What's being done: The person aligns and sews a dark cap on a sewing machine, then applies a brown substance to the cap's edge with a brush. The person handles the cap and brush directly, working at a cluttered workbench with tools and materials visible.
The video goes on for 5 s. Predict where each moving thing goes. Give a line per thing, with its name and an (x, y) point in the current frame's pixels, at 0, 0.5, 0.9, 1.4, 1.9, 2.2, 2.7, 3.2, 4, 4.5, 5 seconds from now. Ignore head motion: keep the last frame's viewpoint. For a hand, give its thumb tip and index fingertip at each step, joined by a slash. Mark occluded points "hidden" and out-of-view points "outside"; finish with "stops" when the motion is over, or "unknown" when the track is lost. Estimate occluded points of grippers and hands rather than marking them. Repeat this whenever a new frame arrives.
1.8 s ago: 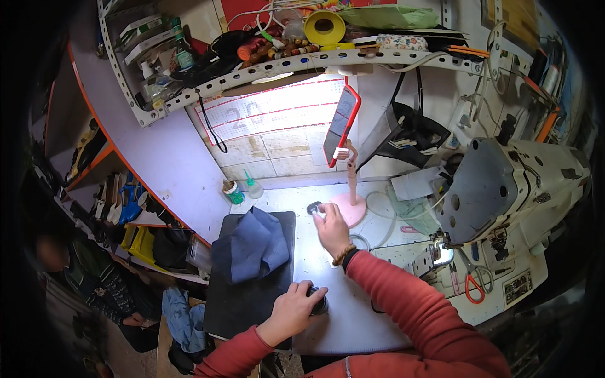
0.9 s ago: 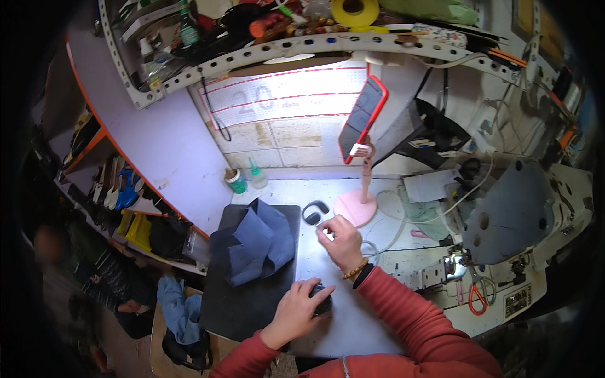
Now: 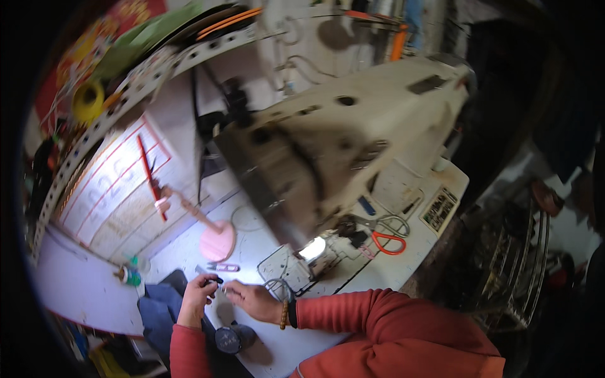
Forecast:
black earpiece: (215, 281) (236, 260) (241, 255) (247, 249) (243, 254) stops
white charging cable: (248, 227) (251, 230) (254, 232) (259, 235) (250, 238) (246, 236) (249, 230) stops
phone in red case: (151, 178) (151, 178) (151, 178) (151, 178) (151, 178) (147, 165) (149, 170) (149, 174) (154, 179) (154, 178) (149, 174)
left hand: (215, 284)/(215, 278) (224, 259)/(227, 254) (233, 253)/(230, 251) (240, 248)/(240, 244) (178, 247)/(172, 241) (169, 194)/(145, 170) (170, 172)/(145, 161) (179, 183)/(141, 180) (190, 193)/(146, 195) (186, 194)/(145, 194) (170, 200)/(154, 182)
right hand: (229, 296)/(227, 286) (250, 295)/(251, 287) (261, 303)/(262, 297) (276, 304)/(273, 302) (238, 271)/(237, 268) (222, 261)/(223, 258) (215, 254)/(215, 252) (188, 233)/(190, 231) (184, 223)/(185, 210) (211, 230)/(213, 227) (224, 210)/(237, 190)

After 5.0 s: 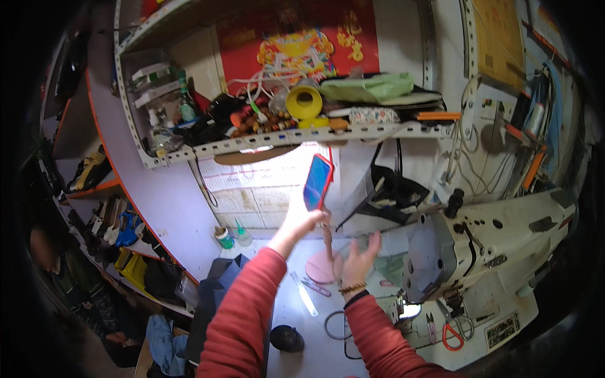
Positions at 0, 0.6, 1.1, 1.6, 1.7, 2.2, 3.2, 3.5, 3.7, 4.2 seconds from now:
jar of brown glue: (289, 341) (289, 341) (289, 341) (289, 341) (289, 341) (299, 344) (325, 336) (331, 327) stops
black round jar lid: (285, 337) (285, 337) (285, 337) (285, 337) (285, 337) (292, 340) (291, 316) (294, 322) (289, 325) (289, 325)
left hand: (322, 214)/(312, 191) (314, 198)/(312, 176) (312, 199)/(314, 181) (262, 247)/(257, 222) (246, 276)/(242, 259) (304, 350)/(291, 324) (303, 316)/(290, 306) (303, 320)/(294, 304) (240, 258)/(235, 249) (220, 228)/(219, 225)
right hand: (354, 245)/(372, 236) (334, 341)/(333, 329) (340, 347)/(340, 335) (327, 322)/(322, 309) (321, 326)/(316, 311) (295, 355)/(290, 323) (315, 347)/(330, 321) (321, 339)/(336, 313) (320, 342)/(334, 314) (321, 340)/(331, 320)

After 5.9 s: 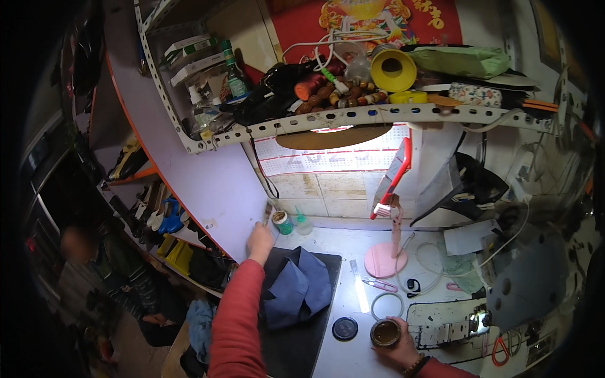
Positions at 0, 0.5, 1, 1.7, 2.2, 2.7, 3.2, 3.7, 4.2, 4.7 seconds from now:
wooden-handled brush: (267, 216) (364, 371) hidden hidden hidden outside outside outside outside outside
left hand: (267, 226)/(262, 227) (357, 371)/(365, 364) outside outside outside outside outside outside outside outside
right hand: (371, 349)/(392, 318) outside/(401, 376) unknown

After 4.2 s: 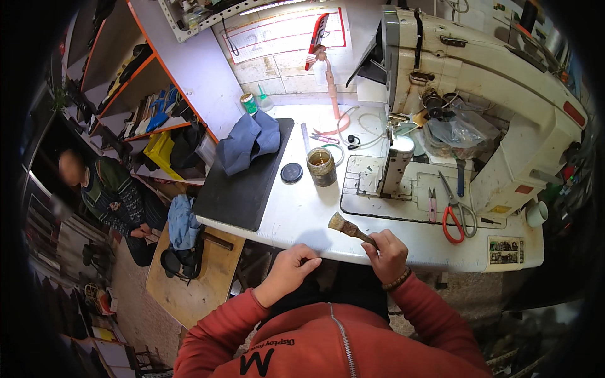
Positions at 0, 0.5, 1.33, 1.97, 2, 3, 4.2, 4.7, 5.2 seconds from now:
wooden-handled brush: (361, 236) (357, 235) (364, 217) (363, 226) (359, 225) (284, 218) (334, 155) (345, 151) (326, 163)
dark blue fabric cap piece: (241, 146) (241, 146) (241, 146) (235, 168) (243, 184) (246, 195) (278, 198) stops
left hand: (318, 261)/(315, 261) (281, 260)/(284, 263) (255, 161)/(243, 152) (242, 186)/(243, 177) (248, 199)/(250, 189) (237, 201)/(253, 201) (287, 197)/(293, 196) (284, 194)/(292, 193) (281, 191)/(290, 189)
right hand: (364, 245)/(373, 240) (361, 244)/(369, 242) (366, 229)/(371, 230) (354, 235)/(360, 239) (348, 234)/(353, 237) (281, 222)/(282, 215) (328, 156)/(330, 154) (345, 146)/(343, 152) (341, 155)/(332, 156)

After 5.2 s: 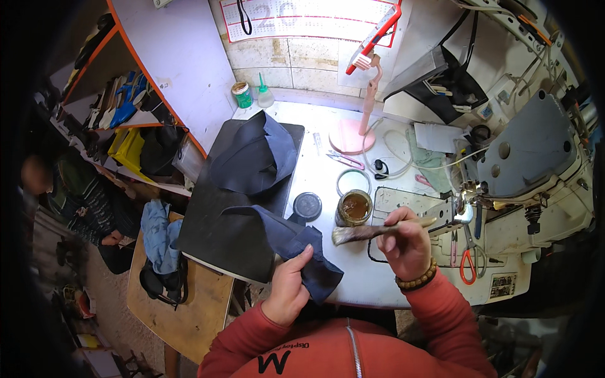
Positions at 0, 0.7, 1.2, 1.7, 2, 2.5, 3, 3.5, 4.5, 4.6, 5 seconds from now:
wooden-handled brush: (381, 230) (385, 242) (390, 239) (391, 255) (393, 262) (390, 268) (386, 256) (376, 277) (384, 247) (381, 260) (383, 269)
dark blue fabric cap piece: (298, 246) (304, 256) (306, 259) (312, 261) (312, 260) (313, 258) (311, 260) (305, 258) (302, 264) stops
left hand: (307, 246)/(317, 241) (312, 258)/(323, 251) (318, 265)/(326, 255) (323, 267)/(329, 256) (322, 266)/(326, 254) (323, 265)/(325, 254) (321, 267)/(323, 255) (310, 261)/(318, 250) (302, 278)/(313, 267) (302, 278)/(314, 268) (299, 273)/(311, 266)
right hand: (403, 222)/(390, 221) (390, 244)/(381, 238) (396, 243)/(387, 239) (397, 261)/(387, 256) (398, 268)/(390, 261) (393, 276)/(384, 271) (397, 261)/(385, 257) (390, 281)/(377, 276) (393, 254)/(381, 251) (393, 254)/(381, 252) (392, 278)/(381, 272)

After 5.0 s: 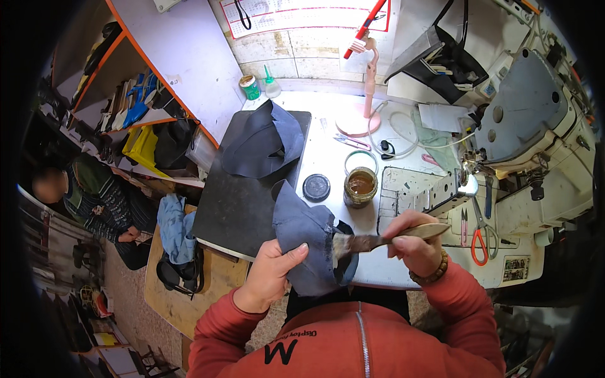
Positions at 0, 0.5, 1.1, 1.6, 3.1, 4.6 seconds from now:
wooden-handled brush: (387, 239) (384, 247) (392, 238) (381, 187) (399, 227) (390, 249)
dark blue fabric cap piece: (307, 237) (311, 237) (306, 236) (294, 255) (324, 248) (316, 242)
left hand: (305, 246)/(317, 240) (305, 256)/(316, 242) (296, 249)/(305, 237) (278, 251)/(282, 232) (312, 246)/(324, 241) (308, 256)/(323, 244)
right hand: (395, 248)/(385, 243) (394, 248)/(384, 244) (401, 241)/(392, 238) (378, 184)/(377, 184) (404, 234)/(394, 230) (393, 249)/(388, 244)

